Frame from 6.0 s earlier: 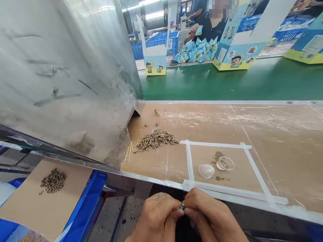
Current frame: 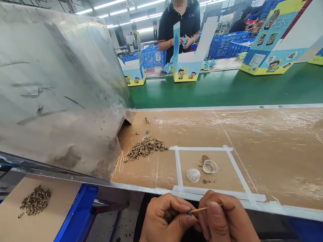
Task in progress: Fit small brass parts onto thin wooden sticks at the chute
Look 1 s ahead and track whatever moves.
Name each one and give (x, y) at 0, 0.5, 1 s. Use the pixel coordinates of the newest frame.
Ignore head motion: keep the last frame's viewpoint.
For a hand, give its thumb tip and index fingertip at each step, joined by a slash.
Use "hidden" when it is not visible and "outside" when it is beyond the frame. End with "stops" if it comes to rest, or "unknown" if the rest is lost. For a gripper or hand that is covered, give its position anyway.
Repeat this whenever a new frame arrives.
small blue-gray piece: (190, 212) (185, 213) (178, 205)
left hand: (198, 220)/(188, 218) (194, 218)/(186, 217) (184, 209)/(175, 211)

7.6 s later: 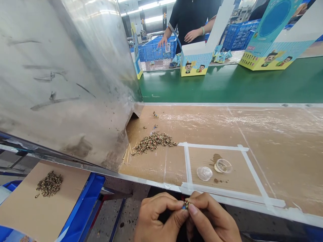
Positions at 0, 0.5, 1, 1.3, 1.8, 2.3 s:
small brass clasp: hidden hidden (184, 202) (186, 205) (185, 204) (185, 209)
left hand: (186, 208)/(185, 215) (185, 208)/(185, 211) (178, 207)/(179, 203) (181, 207)/(181, 205) (180, 207)/(185, 206) (182, 209)/(181, 216)

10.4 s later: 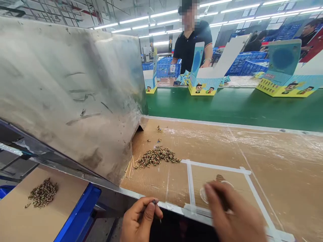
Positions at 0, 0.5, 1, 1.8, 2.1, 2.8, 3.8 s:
small blue-gray piece: (155, 202) (144, 173) (130, 175) (127, 184) (129, 180) (143, 179) (138, 186)
pile of small brass parts: (157, 156) (150, 158) (154, 165) (159, 168) (161, 165) (155, 175) (159, 173)
left hand: (155, 201)/(158, 205) (144, 177)/(149, 175) (128, 176)/(134, 171) (123, 189)/(130, 182) (126, 185)/(132, 180) (141, 182)/(147, 177) (137, 189)/(143, 183)
right hand: (208, 183)/(206, 184) (156, 153)/(163, 145) (137, 165)/(140, 153) (141, 169)/(141, 172) (145, 171)/(143, 173) (154, 154)/(152, 150) (166, 176)/(175, 161)

